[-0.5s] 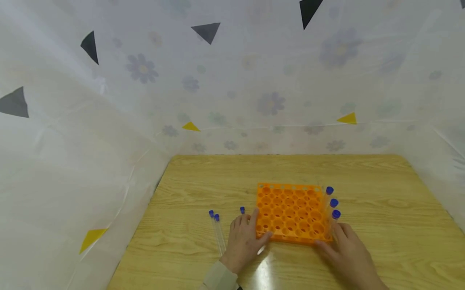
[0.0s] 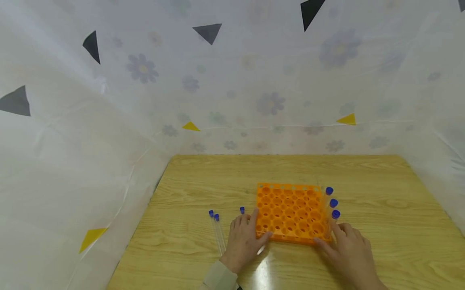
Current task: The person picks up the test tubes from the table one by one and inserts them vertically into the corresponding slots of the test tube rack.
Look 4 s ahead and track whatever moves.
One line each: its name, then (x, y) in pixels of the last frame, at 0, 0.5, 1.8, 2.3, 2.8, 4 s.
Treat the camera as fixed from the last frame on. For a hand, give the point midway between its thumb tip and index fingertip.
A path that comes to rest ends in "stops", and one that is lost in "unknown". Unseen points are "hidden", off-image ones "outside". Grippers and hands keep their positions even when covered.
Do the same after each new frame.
clear test tube with blue cap: (243, 213) (243, 213) (244, 224) (243, 222) (245, 210) (299, 214)
left hand: (266, 220) (258, 216) (246, 228) (245, 227) (247, 216) (302, 219)

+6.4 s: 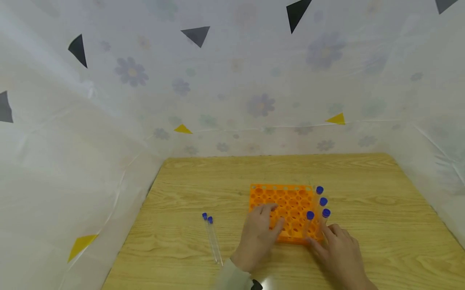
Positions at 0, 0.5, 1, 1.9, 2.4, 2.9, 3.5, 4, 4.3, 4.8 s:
clear test tube with blue cap: (210, 238) (210, 238) (210, 238) (210, 238) (206, 233) (205, 233) (206, 221) (222, 215) (237, 211) (259, 207)
left hand: (283, 213) (245, 207) (221, 213) (209, 228) (209, 230) (206, 230) (212, 218) (228, 213) (245, 209) (266, 207)

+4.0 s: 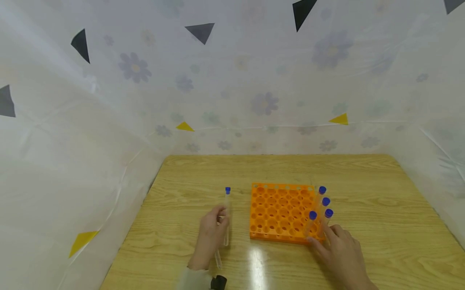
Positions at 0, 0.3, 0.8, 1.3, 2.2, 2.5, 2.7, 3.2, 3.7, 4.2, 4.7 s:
clear test tube with blue cap: (227, 214) (242, 210) (263, 207) (282, 202) (299, 208) (303, 212) (304, 213) (305, 213) (321, 219) stops
left hand: (230, 212) (246, 208) (268, 206) (286, 203) (307, 209) (309, 212) (310, 214) (310, 214) (306, 217) (312, 218) (314, 220)

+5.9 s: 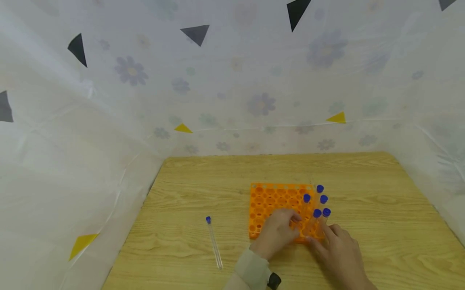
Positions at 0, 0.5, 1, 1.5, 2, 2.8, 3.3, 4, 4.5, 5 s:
clear test tube with blue cap: (214, 243) (214, 243) (214, 243) (214, 243) (214, 243) (214, 243) (208, 232) (215, 232) (220, 219) (233, 208)
left hand: (303, 225) (312, 231) (309, 230) (269, 218) (232, 213) (216, 231) (216, 241) (226, 236) (233, 222) (245, 210)

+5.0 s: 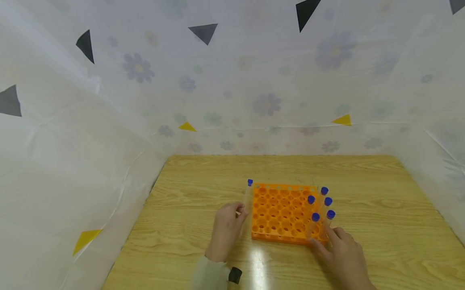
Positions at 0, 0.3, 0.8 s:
clear test tube with blue cap: (245, 207) (256, 200) (278, 190)
left hand: (248, 210) (258, 203) (279, 196)

